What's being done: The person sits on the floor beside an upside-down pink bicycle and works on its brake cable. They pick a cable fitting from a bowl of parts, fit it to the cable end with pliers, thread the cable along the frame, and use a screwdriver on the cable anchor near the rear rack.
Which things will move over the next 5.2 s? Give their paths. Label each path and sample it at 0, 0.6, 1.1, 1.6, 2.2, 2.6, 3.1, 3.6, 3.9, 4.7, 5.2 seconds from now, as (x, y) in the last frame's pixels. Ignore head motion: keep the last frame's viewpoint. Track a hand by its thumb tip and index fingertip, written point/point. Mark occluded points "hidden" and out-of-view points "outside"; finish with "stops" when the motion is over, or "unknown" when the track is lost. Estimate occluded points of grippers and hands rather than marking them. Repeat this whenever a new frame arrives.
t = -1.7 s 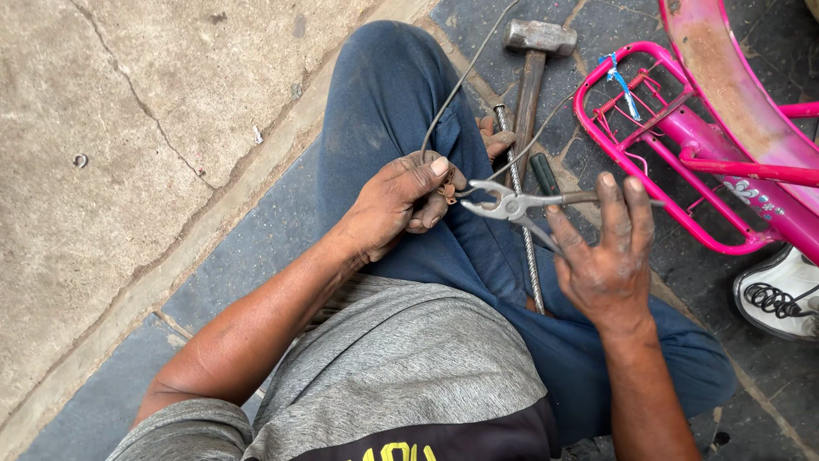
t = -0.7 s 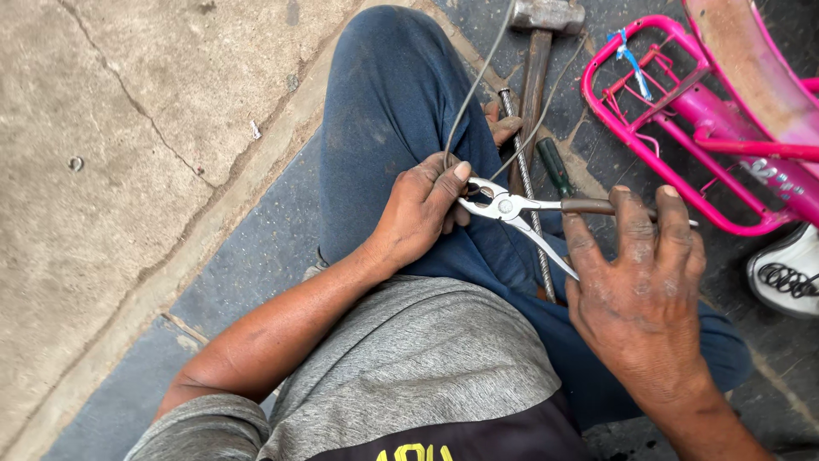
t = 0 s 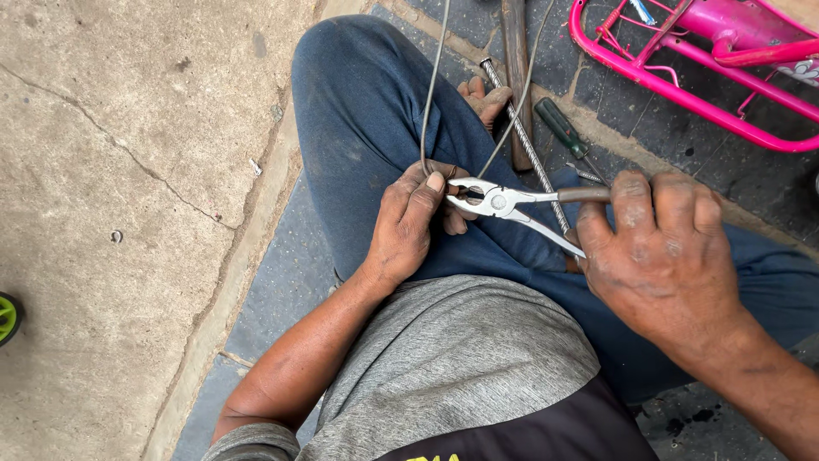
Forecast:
silver pliers: (500, 202) (499, 203) (528, 184) (515, 181) (523, 176) (517, 176) (518, 178) (520, 190) (528, 199) (532, 230) (530, 221)
grey brake cable with rusty fitting: (450, 187) (448, 187) (455, 184) (456, 185) (458, 184) (455, 182) (456, 177) (460, 191) (467, 203) (474, 200) (471, 197)
left hand: (434, 174)/(460, 178) (434, 182)/(460, 175) (433, 168)/(464, 171) (433, 164)/(468, 174) (437, 167)/(468, 186) (443, 164)/(463, 183) (467, 184)/(469, 179) (466, 212)/(472, 188) (462, 221)/(479, 199) (465, 173)/(486, 199) (460, 164)/(482, 196)
right hand: (601, 230)/(607, 214) (585, 242)/(604, 229) (619, 220)/(616, 175) (581, 231)/(571, 187) (584, 224)/(565, 177) (584, 213)/(569, 179) (557, 225)/(573, 199) (568, 232)/(576, 205) (569, 245)/(570, 223) (600, 228)/(601, 204) (593, 212)/(599, 210)

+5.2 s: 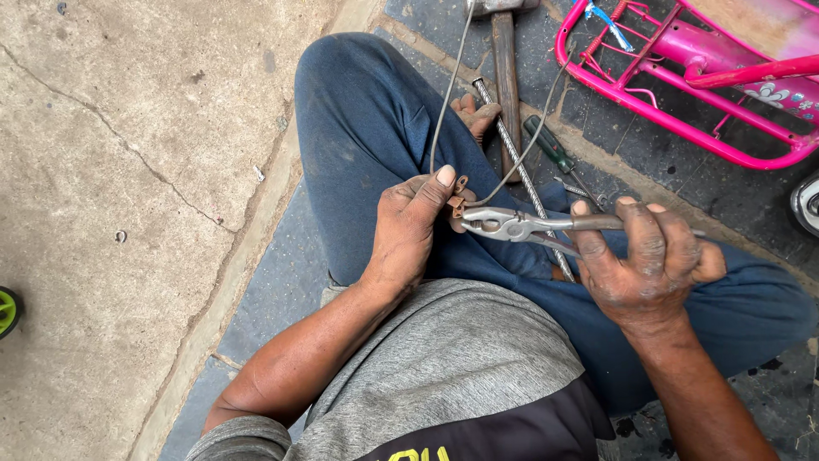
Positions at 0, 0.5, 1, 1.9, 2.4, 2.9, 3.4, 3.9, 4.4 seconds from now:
silver pliers: (516, 227) (505, 223) (486, 230) (500, 201) (495, 212) (544, 189) (619, 209) (787, 203) (763, 247)
grey brake cable with rusty fitting: (458, 200) (456, 203) (449, 197) (452, 187) (452, 190) (516, 153) (613, 157) (648, 147) (718, 240)
left hand: (448, 168)/(469, 200) (447, 175)/(465, 197) (438, 172)/(455, 190) (440, 180)/(460, 170) (437, 180)/(461, 174) (486, 188)/(513, 141) (592, 189)/(633, 118) (641, 167)/(662, 135) (683, 252)/(698, 225)
right hand: (575, 219)/(580, 217) (563, 221)/(577, 227) (509, 273)/(516, 262) (528, 256)/(535, 221) (510, 271)/(528, 259) (549, 287)/(531, 268) (612, 320)/(563, 265) (684, 287)/(694, 222) (742, 322)/(801, 255)

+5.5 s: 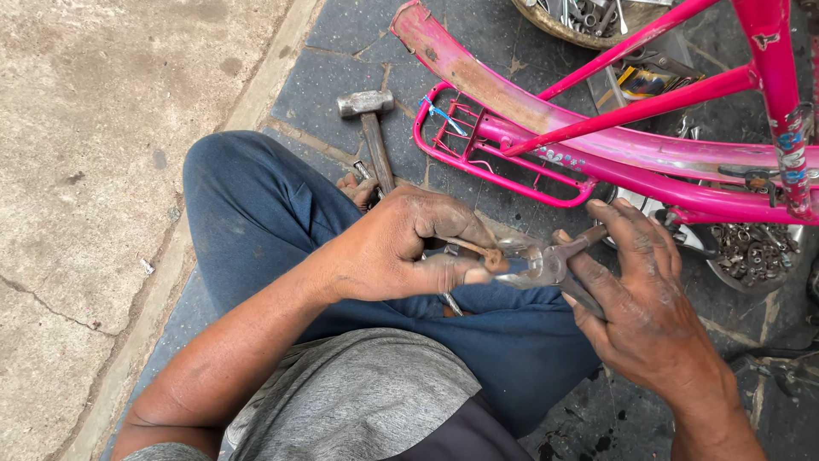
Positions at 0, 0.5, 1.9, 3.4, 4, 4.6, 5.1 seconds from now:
silver pliers: (549, 265) (532, 268) (508, 243) (521, 243) (524, 223) (535, 219) (550, 231)
grey brake cable with rusty fitting: (493, 260) (484, 254) (470, 227) (484, 221) (495, 200) (519, 182) (543, 192)
left hand: (478, 281)/(490, 256) (469, 269)/(474, 255) (460, 241)/(460, 232) (484, 252)/(471, 214) (428, 232)/(382, 123) (519, 227)/(451, 137) (524, 212)/(566, 138)
right hand: (566, 305)/(565, 256) (559, 313)/(555, 255) (535, 291)/(534, 249) (540, 285)/(545, 254) (537, 261)/(546, 232) (529, 271)/(547, 240) (544, 302)/(559, 260)

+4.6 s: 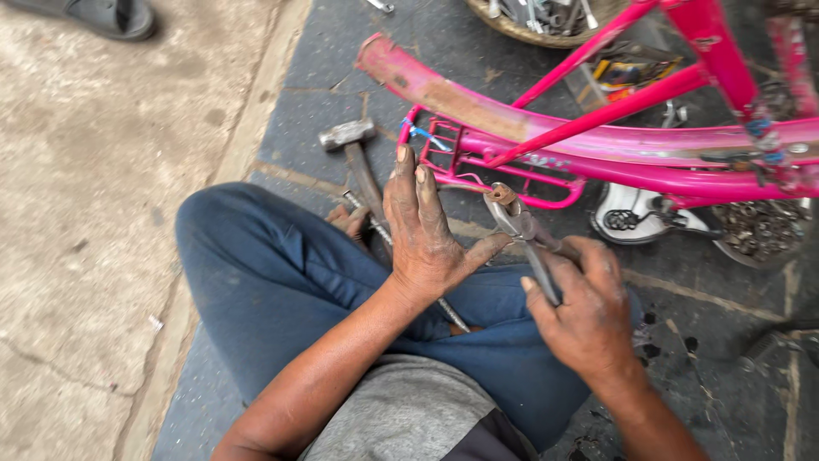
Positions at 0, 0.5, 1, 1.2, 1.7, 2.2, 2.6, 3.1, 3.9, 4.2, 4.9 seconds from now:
silver pliers: (526, 230) (543, 240) (559, 233) (571, 229) (551, 233) (546, 230) (546, 230) (544, 227) (551, 244) (543, 253) (576, 255)
grey brake cable with rusty fitting: (504, 196) (529, 204) (481, 170) (491, 184) (497, 187) (502, 192) (504, 193) (508, 190) (511, 210) (508, 211) (504, 213)
left hand: (510, 241)/(424, 168) (513, 226)/(539, 151) (476, 178)/(492, 152) (480, 176)/(504, 155) (484, 213)/(496, 136) (495, 219)/(503, 139) (494, 219)/(503, 141) (498, 189)/(502, 144) (510, 236)/(512, 164) (506, 238)/(506, 166) (490, 224)/(509, 201)
right hand: (528, 283)/(540, 250) (547, 312)/(556, 268) (557, 298)/(534, 266) (557, 311)/(538, 258) (548, 302)/(562, 252) (552, 299)/(564, 253) (552, 287)/(604, 222) (556, 283)/(596, 211) (557, 291)/(609, 225) (543, 295)/(589, 234) (529, 306)/(555, 260)

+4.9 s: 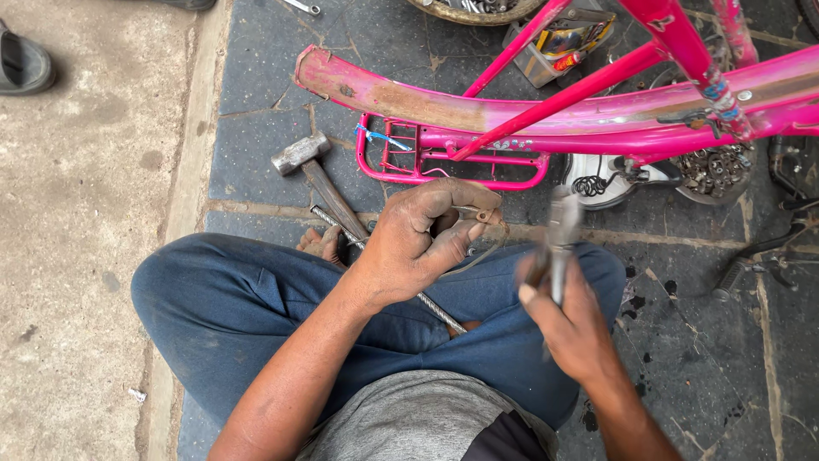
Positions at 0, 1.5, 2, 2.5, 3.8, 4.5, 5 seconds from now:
silver pliers: (559, 237) (534, 229) (532, 222) (528, 224) (526, 237) (537, 256) (590, 247)
grey brake cable with rusty fitting: (486, 216) (483, 209) (487, 207) (484, 213) (483, 222) (495, 236) (498, 222)
left hand: (475, 231)/(489, 203) (472, 226)/(472, 203) (468, 219)/(471, 199) (469, 217)/(472, 200) (471, 225)/(464, 214) (485, 247)/(491, 224) (474, 239)/(489, 206)
right hand: (524, 296)/(540, 245) (588, 292)/(583, 207) (584, 280)/(583, 199) (571, 267)/(596, 193) (553, 280)/(588, 210) (551, 277)/(570, 224) (573, 287)/(564, 262)

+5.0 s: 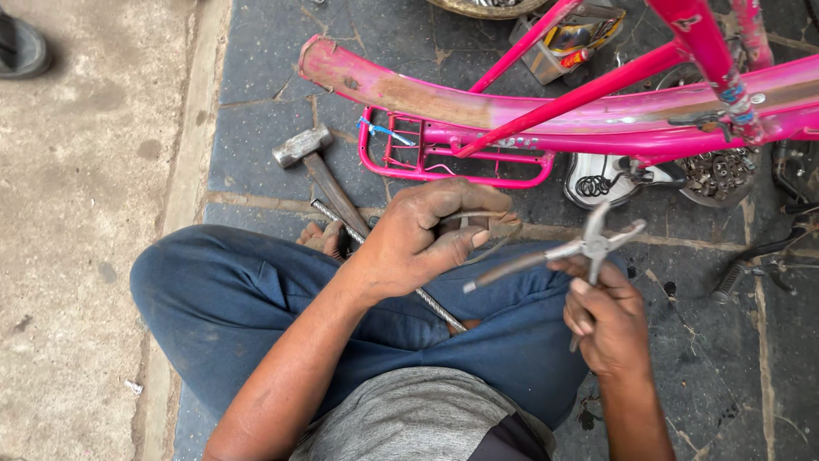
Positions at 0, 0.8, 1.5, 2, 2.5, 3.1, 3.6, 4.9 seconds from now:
silver pliers: (594, 247) (531, 278) (508, 267) (490, 294) (514, 271) (510, 254) (510, 250) (510, 243)
grey brake cable with rusty fitting: (505, 222) (465, 196) (447, 159) (463, 210) (478, 226) (474, 214) (469, 213) (481, 208)
left hand: (480, 239)/(496, 206) (483, 211)/(481, 187) (451, 172)/(455, 148) (458, 223)/(455, 172) (462, 236)/(470, 186) (471, 226)/(443, 160) (473, 225)/(437, 162) (467, 224)/(469, 188)
right hand: (576, 288)/(567, 262) (540, 295)/(514, 273) (508, 296)/(479, 266) (498, 382)/(480, 316) (511, 360)/(515, 283) (496, 350)/(506, 273) (497, 344)/(500, 285) (507, 333)/(497, 269)

